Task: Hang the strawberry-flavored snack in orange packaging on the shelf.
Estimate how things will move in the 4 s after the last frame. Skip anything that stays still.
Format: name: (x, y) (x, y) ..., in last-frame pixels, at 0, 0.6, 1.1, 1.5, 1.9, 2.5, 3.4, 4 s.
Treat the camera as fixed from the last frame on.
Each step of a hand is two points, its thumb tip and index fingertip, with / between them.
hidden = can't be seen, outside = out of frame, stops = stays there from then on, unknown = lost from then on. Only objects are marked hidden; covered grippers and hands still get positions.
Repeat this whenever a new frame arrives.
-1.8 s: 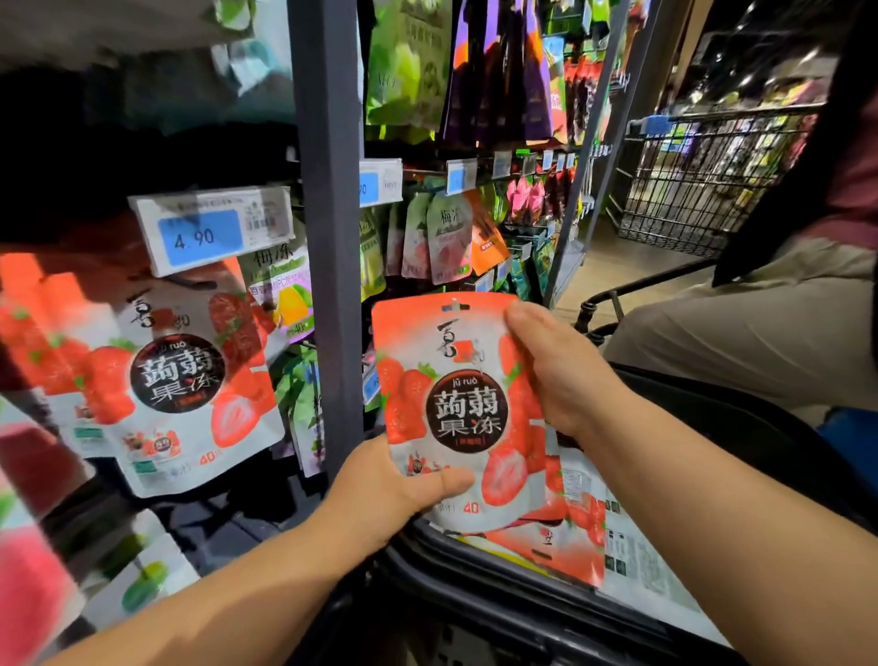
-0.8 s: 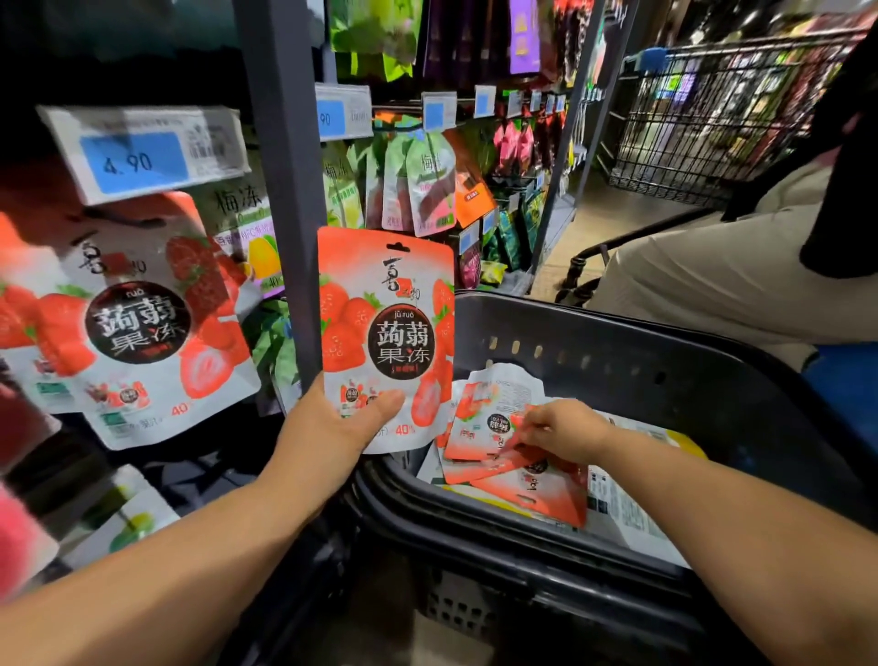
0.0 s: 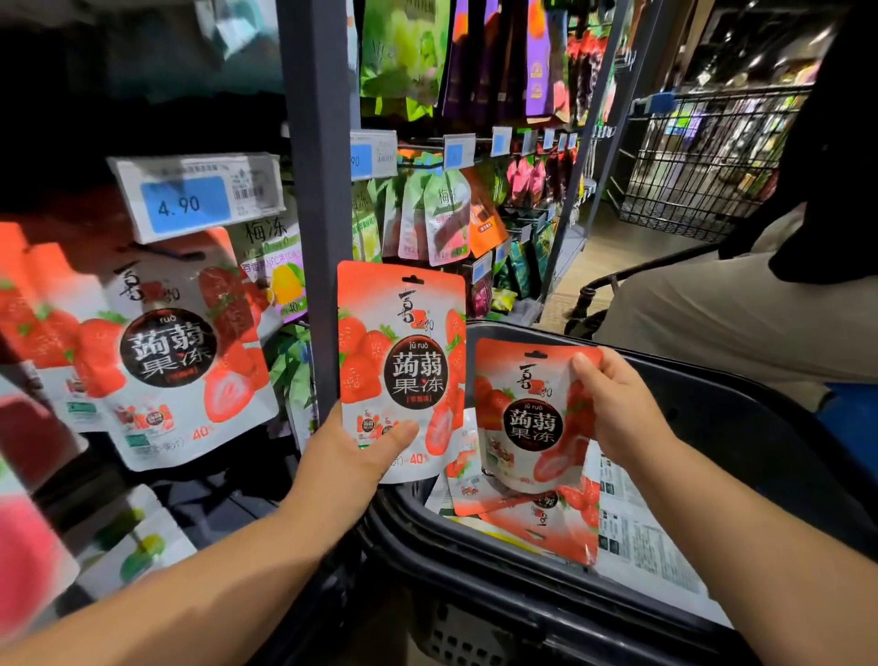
orange strawberry jelly pouch: (405, 371) (373, 355) (328, 353) (262, 349) (218, 369) (192, 382) (187, 363) hidden
orange strawberry jelly pouch: (531, 419) (499, 381) (431, 374) (345, 355) (363, 356) (342, 377) (333, 389) (231, 379)
left hand: (411, 424)/(394, 398) (402, 403)/(392, 373) (396, 434)/(394, 394) (334, 410)/(326, 375) (239, 387)/(239, 385) (185, 401)/(192, 397) (161, 398)/(123, 384) (170, 372)/(140, 364)
right hand: (569, 356)/(562, 361) (548, 283)/(536, 289) (464, 251)/(455, 267) (375, 396)/(407, 329) (367, 434)/(405, 355) (353, 441)/(394, 365) (346, 462)/(374, 378) (240, 436)/(281, 367)

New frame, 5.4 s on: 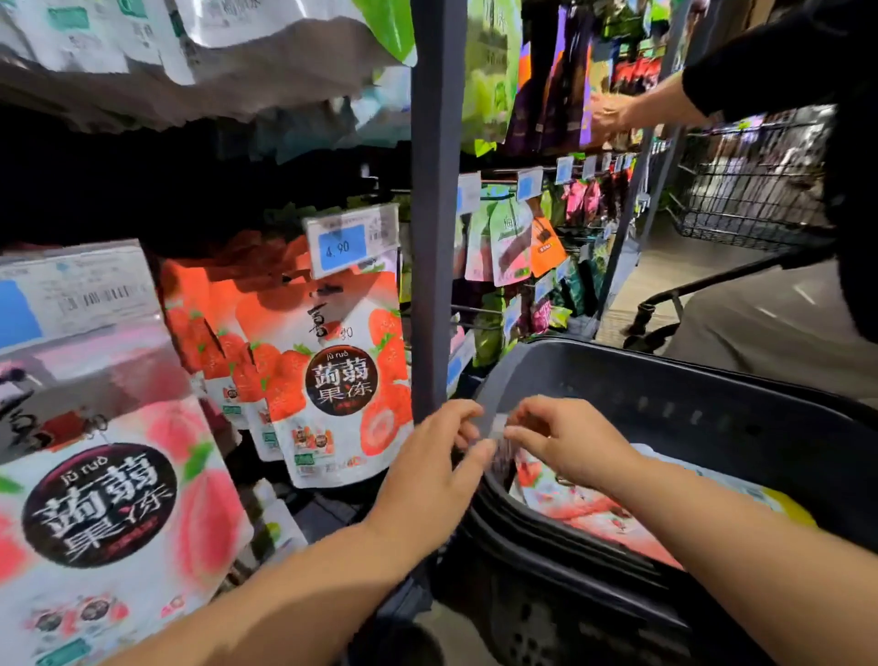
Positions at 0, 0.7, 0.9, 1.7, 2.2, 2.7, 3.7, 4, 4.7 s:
orange strawberry jelly pouch: (556, 483) (576, 478) (576, 471) (613, 469) (616, 452) (602, 403) (599, 408) (614, 418) (569, 395)
orange strawberry jelly pouch: (617, 522) (617, 522) (617, 522) (617, 522) (617, 522) (617, 522) (640, 520) (640, 524) (615, 505)
left hand: (492, 439)/(489, 407) (557, 463)/(550, 473) (553, 468)/(544, 482) (560, 474)/(542, 469) (586, 483)/(534, 419) (561, 418)/(548, 426) (578, 479)/(560, 470) (589, 488)/(568, 477) (542, 447)/(516, 434)
right hand: (502, 430)/(513, 433) (602, 512)/(586, 491) (595, 481)/(597, 484) (619, 409)/(614, 412) (618, 391)/(618, 391) (608, 434)/(589, 402) (655, 580)/(630, 510) (664, 595)/(637, 527) (650, 567)/(605, 501)

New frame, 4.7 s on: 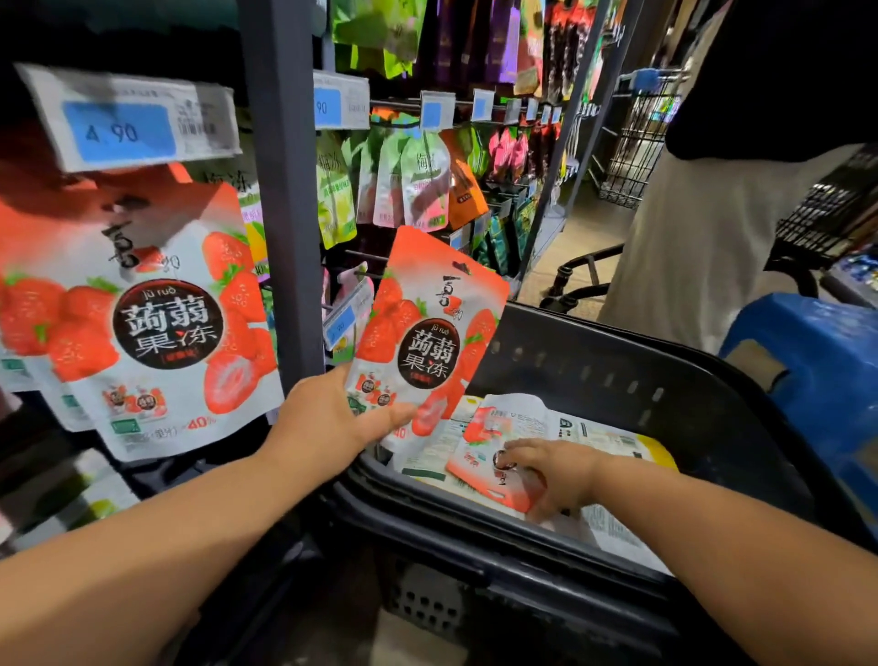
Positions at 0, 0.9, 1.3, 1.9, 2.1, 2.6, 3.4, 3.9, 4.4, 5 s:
orange strawberry jelly pouch: (425, 346) (423, 345) (422, 346) (422, 346) (422, 347) (378, 323) (224, 351) (164, 338) (162, 327) (162, 329)
orange strawberry jelly pouch: (499, 460) (502, 458) (522, 410) (516, 428) (517, 431) (545, 332) (401, 242) (356, 319) (331, 300) (319, 336)
left hand: (415, 406)/(387, 393) (416, 409)/(393, 396) (414, 410)/(393, 393) (415, 411)/(392, 396) (414, 412)/(392, 397) (384, 388)/(372, 367) (251, 419)/(205, 404) (206, 397)/(164, 370) (204, 377)/(173, 375) (191, 376)/(159, 380)
right hand: (527, 518)/(493, 456) (517, 487)/(515, 484) (541, 404)/(543, 408) (532, 421)/(529, 386) (523, 458)/(514, 437) (550, 392)/(555, 396) (468, 316)/(471, 283) (404, 361)/(401, 320) (381, 330)/(370, 325) (367, 361)/(360, 349)

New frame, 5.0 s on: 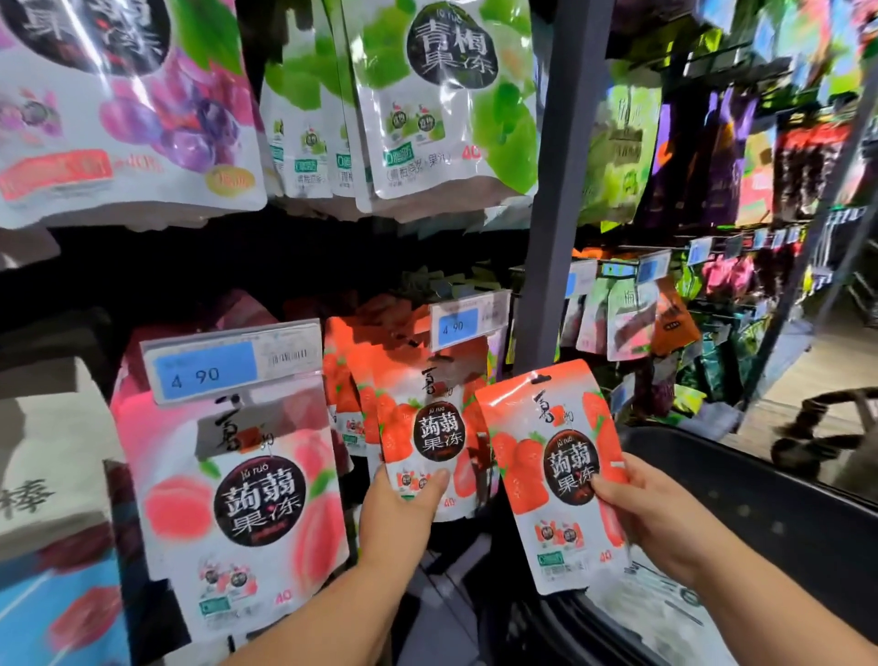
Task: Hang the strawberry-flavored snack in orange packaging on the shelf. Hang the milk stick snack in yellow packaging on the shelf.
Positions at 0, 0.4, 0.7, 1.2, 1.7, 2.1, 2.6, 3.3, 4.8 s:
orange strawberry jelly pouch: (434, 433) (434, 439) (401, 432) hidden hidden hidden hidden hidden hidden
orange strawberry jelly pouch: (560, 474) (540, 472) (507, 463) (450, 448) (447, 445) (435, 441) (419, 419) (417, 418) (432, 425)
left hand: (446, 471)/(425, 468) (441, 487)/(376, 444) (407, 472)/(374, 430) (432, 463)/(374, 422) (444, 474)/(374, 423) (436, 457)/(372, 404) (409, 431)/(372, 381) (409, 435)/(347, 392) (529, 493)/(520, 470)
right hand: (584, 494)/(569, 476) (557, 491)/(550, 473) unknown

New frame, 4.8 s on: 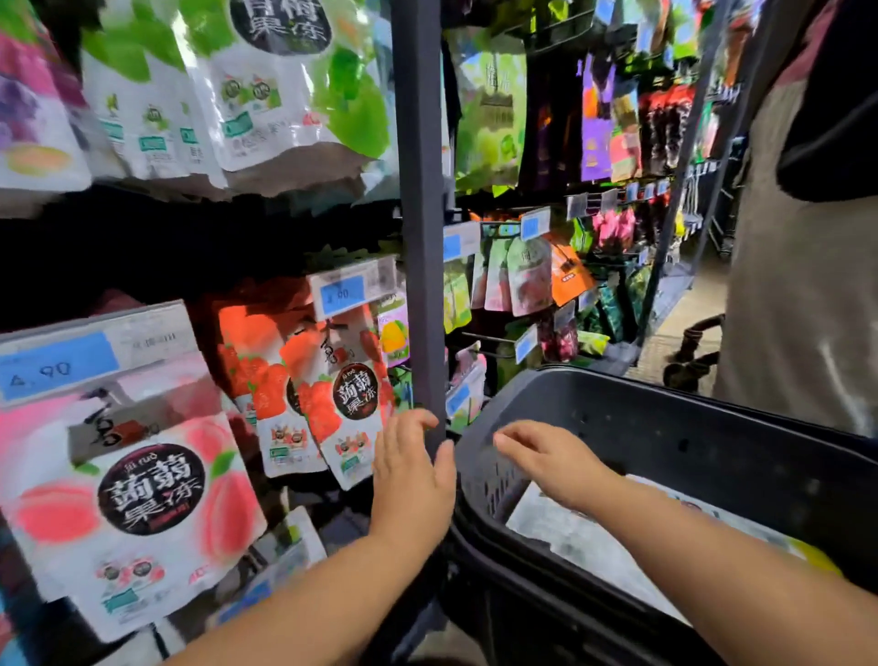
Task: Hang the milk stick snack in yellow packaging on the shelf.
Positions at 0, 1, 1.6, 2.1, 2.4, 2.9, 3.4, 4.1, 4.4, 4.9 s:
white and yellow milk stick pouch: (562, 529) (596, 535) (621, 461) (590, 445) (561, 442) (554, 417) (579, 424) (569, 421) (570, 423) (552, 416)
left hand: (441, 441)/(432, 422) (568, 500)/(536, 516) (570, 495)/(544, 504) (540, 450)/(531, 451) (524, 450)/(529, 440) (542, 436)/(558, 437) (564, 474)/(578, 447) (560, 456)/(557, 435) (568, 465)/(556, 440) (551, 452)/(538, 434)
right hand: (491, 436)/(490, 448) (608, 548)/(626, 557) (649, 465)/(638, 461) (630, 445)/(615, 442) (590, 448)/(617, 423) (554, 461)/(565, 414) (582, 441)/(562, 432) (605, 446)/(589, 440) (670, 501)/(668, 504) (699, 580)/(694, 530)

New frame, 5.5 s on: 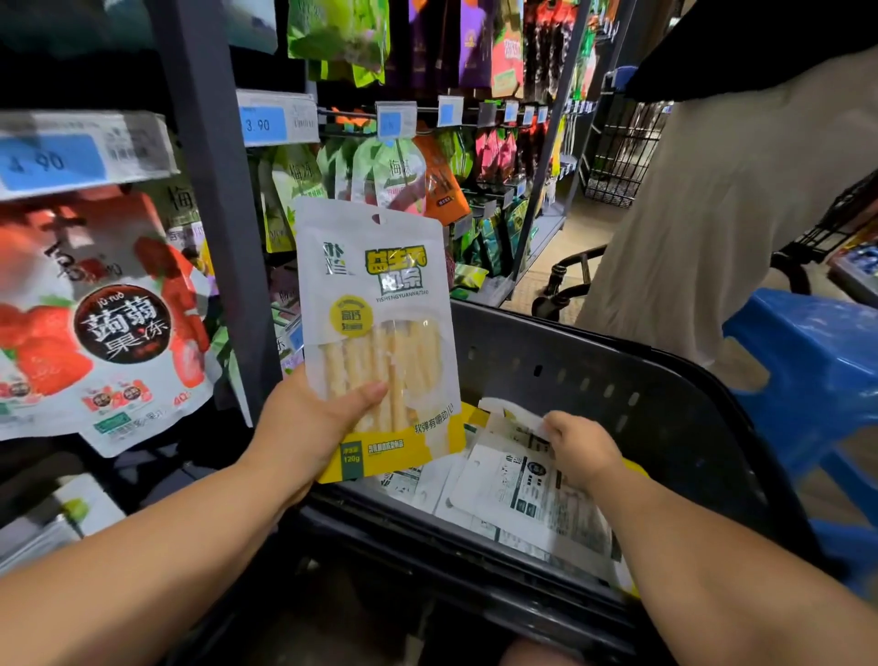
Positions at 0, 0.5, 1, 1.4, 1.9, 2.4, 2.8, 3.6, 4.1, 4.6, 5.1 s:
white and yellow milk stick pouch: (380, 341) (374, 339) (326, 295) (171, 330) hidden hidden hidden hidden hidden hidden hidden
white and yellow milk stick pouch: (542, 437) (530, 367) (522, 313) (208, 381) hidden hidden hidden hidden hidden hidden hidden
left hand: (385, 386)/(369, 363) (392, 377)/(372, 355) (340, 355)/(323, 332) (243, 409)/(203, 394) outside unknown
right hand: (554, 427)/(545, 432) (570, 355)/(556, 370) (596, 305)/(570, 308) (429, 282)/(412, 300) outside unknown

